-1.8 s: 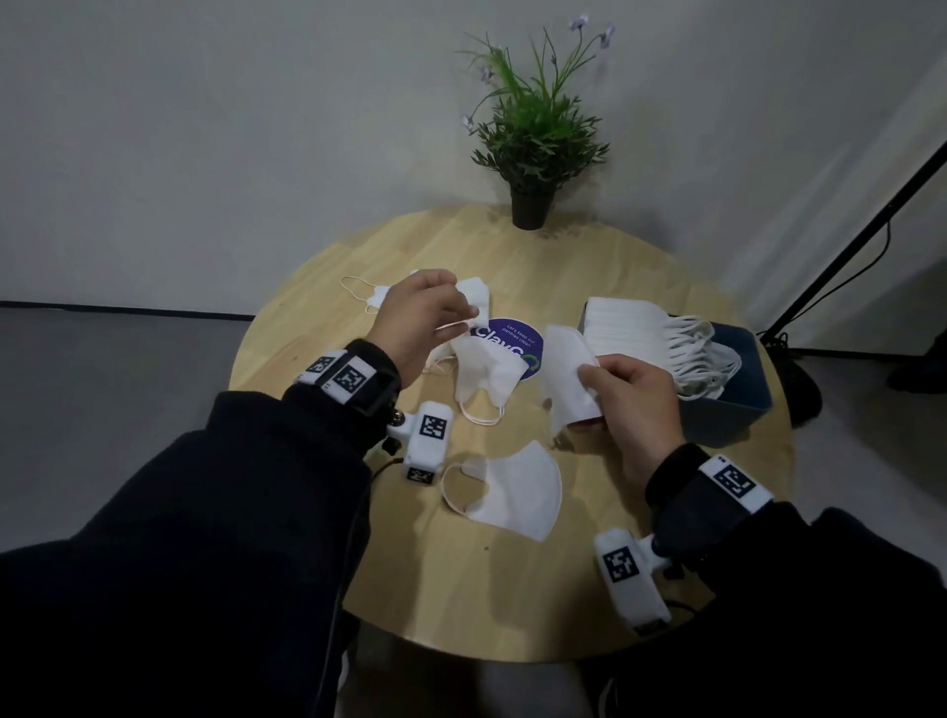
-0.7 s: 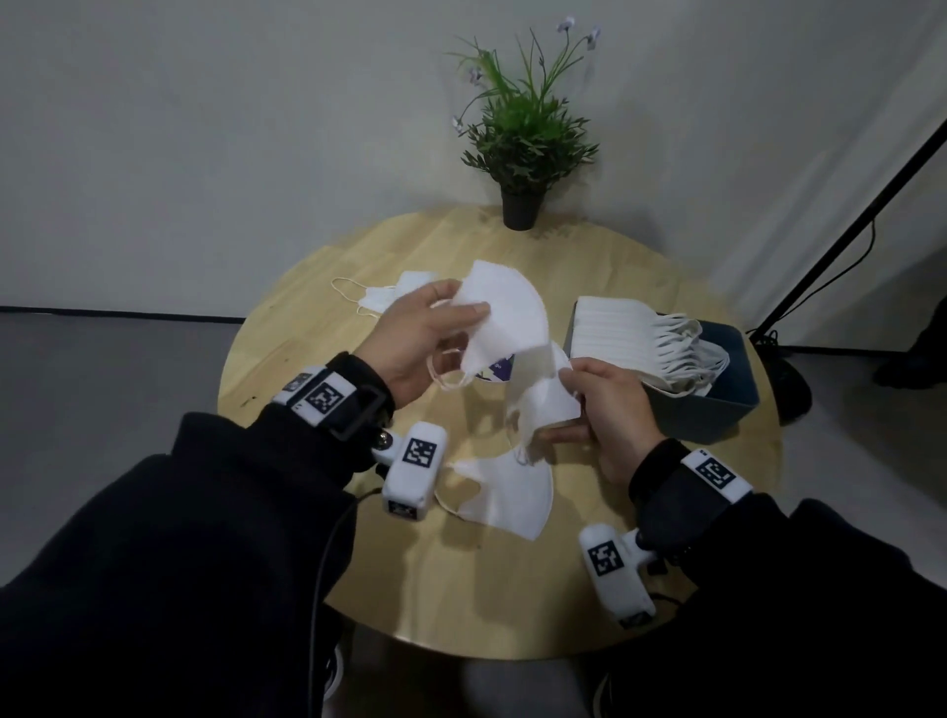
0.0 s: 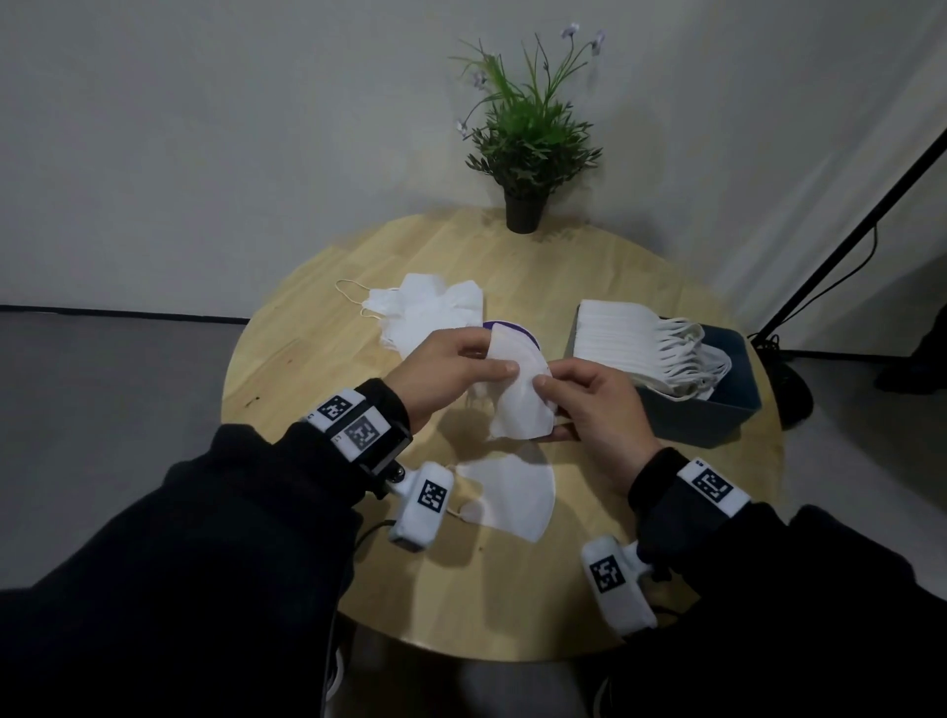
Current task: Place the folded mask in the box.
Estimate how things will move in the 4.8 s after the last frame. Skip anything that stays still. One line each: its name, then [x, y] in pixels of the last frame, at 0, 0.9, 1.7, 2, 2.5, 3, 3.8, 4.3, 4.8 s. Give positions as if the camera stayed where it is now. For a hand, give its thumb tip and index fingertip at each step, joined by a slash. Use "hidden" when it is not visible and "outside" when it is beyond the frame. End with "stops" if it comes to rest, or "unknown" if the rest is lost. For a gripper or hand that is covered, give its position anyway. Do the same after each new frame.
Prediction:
white folded mask: [519, 385] [519, 392] [521, 396] [517, 415] [512, 486] [512, 487] [515, 482] [513, 485] [519, 492]
left hand: [512, 367]/[520, 349] [501, 353]/[494, 370] [500, 351]/[503, 369] [471, 412]/[473, 387] [457, 472]/[459, 462] [459, 468]/[465, 459] [454, 465]/[463, 461] [450, 469]/[463, 467] [487, 501]/[499, 481]
right hand: [538, 381]/[531, 384] [549, 376]/[547, 380] [548, 381]/[547, 387] [559, 403]/[559, 408] [551, 483]/[558, 482] [552, 489]/[559, 481] [555, 482]/[561, 472] [557, 488]/[563, 478] [540, 488]/[540, 471]

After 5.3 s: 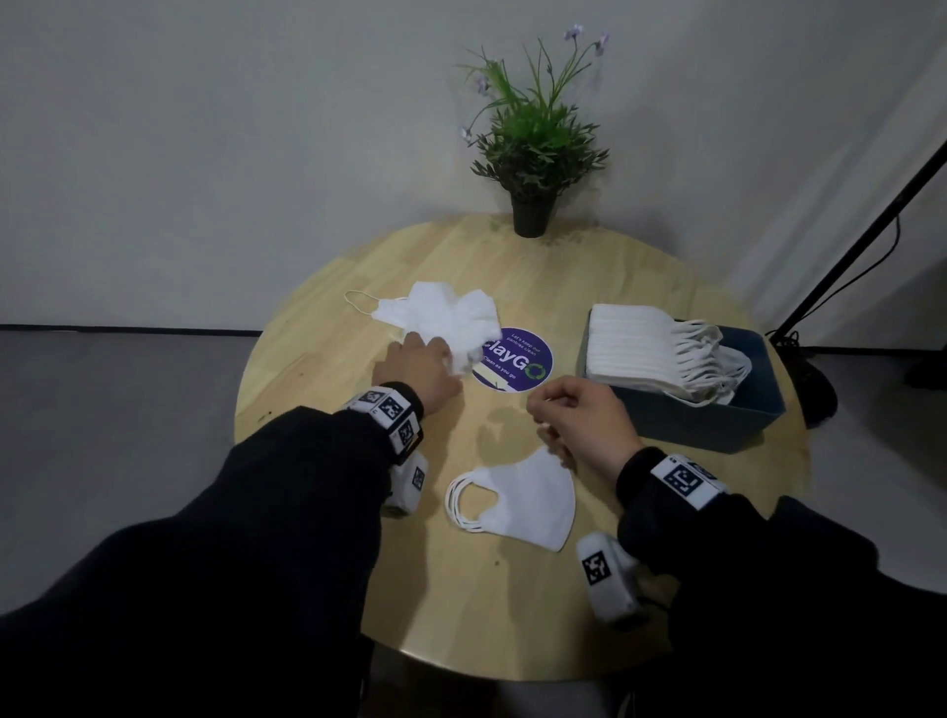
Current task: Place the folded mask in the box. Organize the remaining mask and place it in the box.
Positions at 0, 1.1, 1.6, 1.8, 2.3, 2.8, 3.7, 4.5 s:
long flat white mask: [426, 312] [430, 308] [441, 319] [450, 329] [452, 354] [437, 342] [426, 337] [438, 337]
stack of long white masks: hidden hidden hidden hidden [661, 324] [683, 320] [557, 281] [574, 304]
crumpled white masks: [462, 329] [506, 370] [522, 364] stops
left hand: [459, 382]/[446, 364] [401, 339]/[404, 322] [402, 343]/[396, 329] [411, 357]/[402, 345] [423, 342]/[408, 312] [401, 359]/[403, 346] [403, 374]/[384, 342] [403, 326]/[412, 299]
right hand: [532, 406]/[533, 407] [533, 388]/[522, 368] [736, 315]/[724, 319] [735, 357]/[721, 356] [705, 358]/[711, 338] [735, 338]/[740, 329] [625, 320]/[615, 320] [612, 339]/[611, 336]

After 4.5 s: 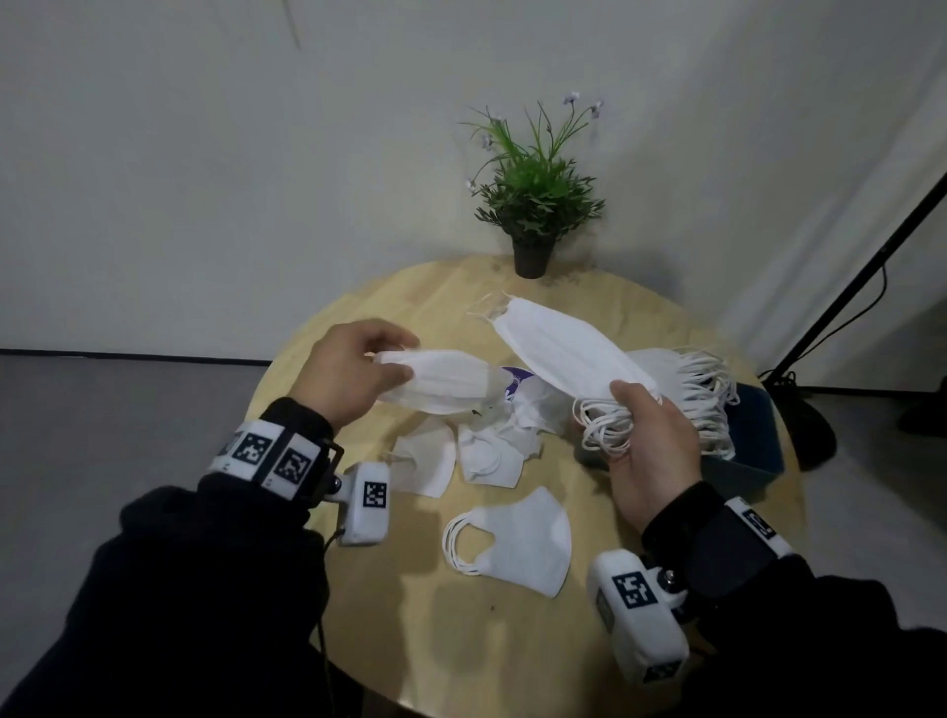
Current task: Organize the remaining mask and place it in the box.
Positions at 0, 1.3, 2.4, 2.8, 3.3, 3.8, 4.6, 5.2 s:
long flat white mask: [440, 380] [475, 462] [507, 454] [530, 428] [505, 461] [521, 501] [523, 498] hidden
stack of long white masks: [570, 351] [480, 473] [508, 462] [531, 434] [506, 467] [521, 507] [523, 503] [528, 491]
left hand: [406, 369]/[415, 344] [480, 474]/[484, 453] [455, 488]/[474, 459] [401, 387]/[409, 393] [403, 426]/[400, 400] [433, 476]/[432, 435] [476, 525]/[511, 452] [506, 502]/[512, 476]
right hand: [607, 387]/[606, 383] [549, 443]/[536, 453] [610, 409]/[647, 420] [653, 430]/[694, 431] [636, 486]/[655, 484] [589, 524]/[615, 481] [572, 548]/[566, 493] [549, 543]/[555, 471]

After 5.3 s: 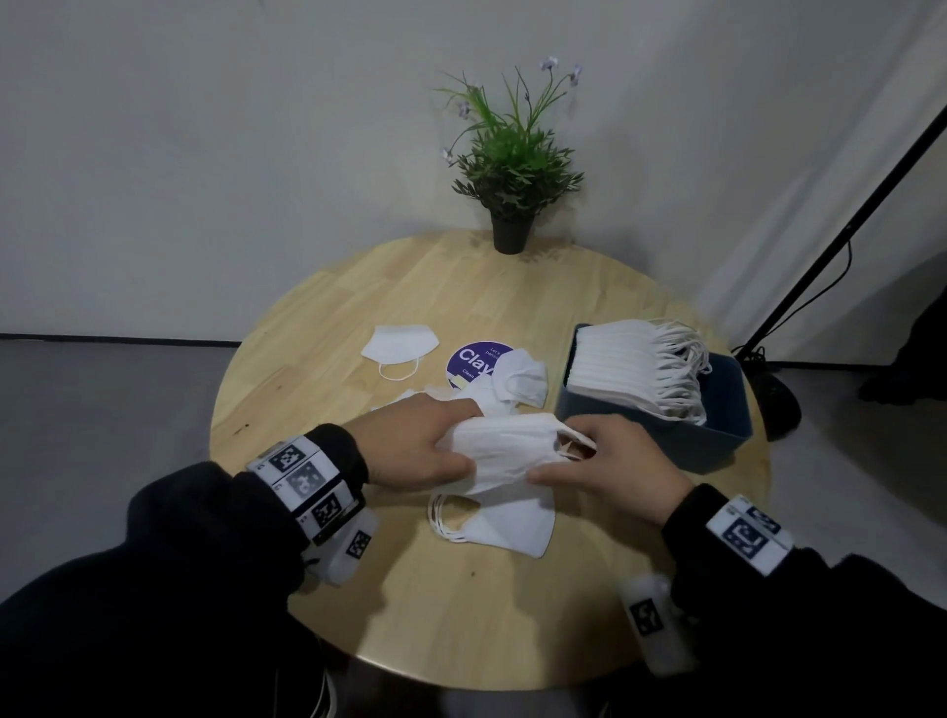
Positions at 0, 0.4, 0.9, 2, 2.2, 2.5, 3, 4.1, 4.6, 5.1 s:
stack of long white masks: [499, 450] [467, 480] [500, 433] [547, 450] [559, 430] [601, 403] [576, 397] [469, 296] [479, 293] [527, 273]
blue box of masks: [654, 398] [654, 398] [654, 398] [654, 398] [654, 398] [654, 398] [654, 398] [654, 398] [612, 401] [598, 420]
left hand: [471, 464]/[479, 441] [464, 488]/[469, 472] [514, 426]/[516, 410] [559, 444]/[563, 431] [560, 439]/[551, 462] [506, 446]/[515, 455] [508, 423]/[515, 431] [454, 350]/[463, 306] [462, 340]/[462, 306] [517, 326]/[505, 283]
right hand: [528, 485]/[543, 458] [582, 406]/[606, 417] [535, 426]/[537, 393] [556, 368]/[553, 353] [576, 367]/[581, 343] [647, 342]/[665, 330] [601, 351]/[606, 331] [564, 291]/[584, 274] [607, 426]/[619, 347] [592, 461]/[569, 374]

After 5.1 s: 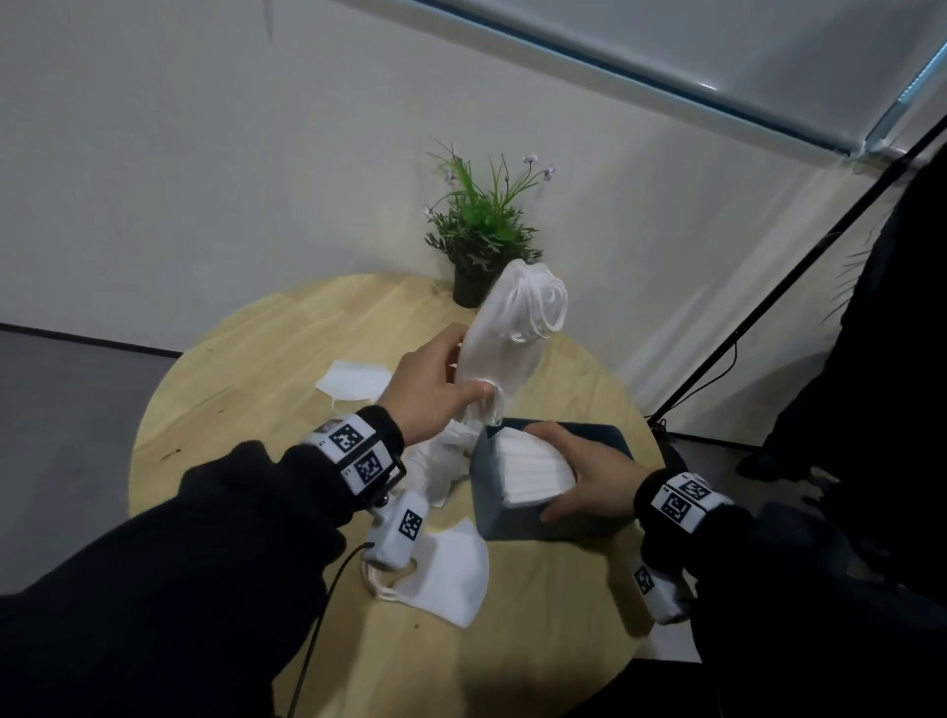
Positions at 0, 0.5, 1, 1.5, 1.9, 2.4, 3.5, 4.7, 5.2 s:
stack of long white masks: [506, 340] [557, 392] [557, 418] [548, 435] [544, 443] hidden hidden hidden hidden
blue box of masks: [553, 481] [547, 491] [551, 489] [551, 489] [550, 489] [544, 490] [598, 473] stops
white folded mask: [357, 450] [357, 450] [357, 450] [357, 450] hidden hidden [358, 476] [447, 459] [520, 465]
white folded mask: [420, 479] [420, 479] [420, 479] [420, 479] [420, 479] [420, 479] [420, 479] hidden [441, 470]
left hand: [491, 387]/[484, 346] [535, 420]/[519, 400] [514, 429]/[505, 430] [498, 428]/[509, 434] [487, 434]/[490, 453] [471, 429]/[467, 442] [383, 432]/[386, 436] [438, 499]/[438, 497] [440, 505]/[434, 485]
right hand: [540, 517]/[524, 433] [542, 533]/[512, 445] [580, 442]/[593, 421] [580, 434]/[570, 429] [580, 449]/[570, 444] [557, 430]/[549, 459] [477, 518]/[470, 526] [456, 455]/[449, 489] [535, 448]/[524, 458]

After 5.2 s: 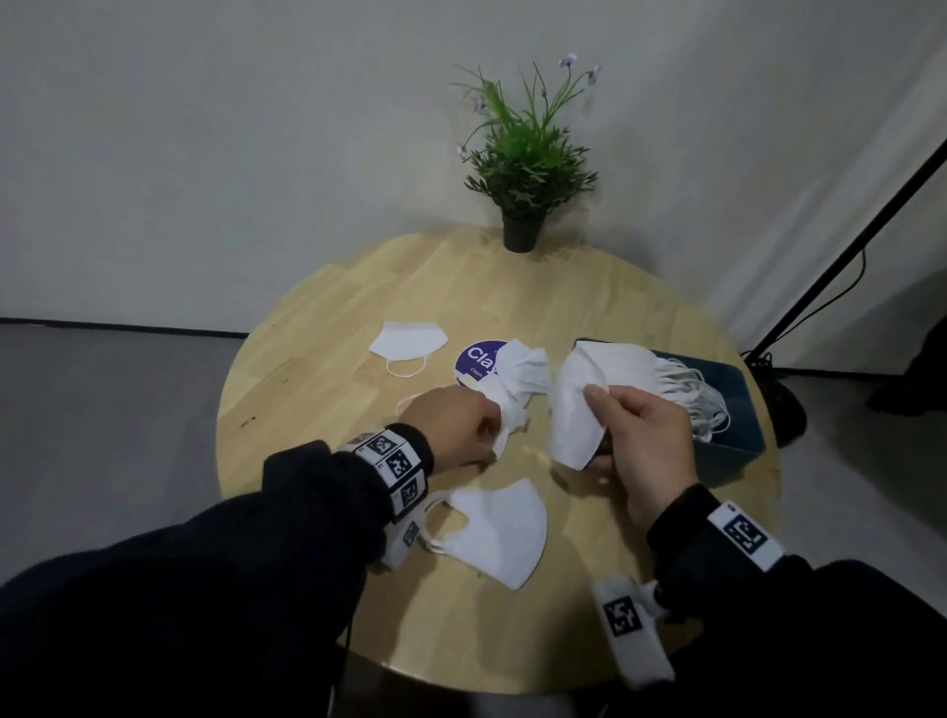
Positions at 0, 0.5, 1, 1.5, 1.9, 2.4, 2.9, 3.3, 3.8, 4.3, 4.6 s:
white folded mask: [576, 410] [555, 411] [546, 411] [529, 426] [520, 434] [517, 435] [517, 442] [516, 463] [508, 491] [510, 507] [503, 528]
white folded mask: [496, 422] [440, 333] [514, 400] [511, 422] [511, 429] [510, 430] [512, 437] [511, 457] [505, 486] [507, 502] [500, 523]
left hand: [496, 457]/[490, 438] [449, 316]/[445, 322] [515, 409]/[495, 412] [504, 388]/[493, 388] [505, 379]/[498, 383] [511, 395]/[484, 398] [513, 401]/[486, 400] [446, 448]/[450, 432] [445, 486]/[426, 488] [443, 507]/[432, 494] [441, 509]/[434, 497]
right hand: [591, 390]/[579, 403] [570, 393]/[561, 403] [552, 406]/[543, 400] [540, 418]/[540, 413] [530, 436]/[539, 425] [534, 433]/[535, 423] [539, 421]/[537, 422] [555, 453]/[558, 456] [545, 486]/[552, 490] [545, 502]/[554, 501] [541, 528]/[552, 517]

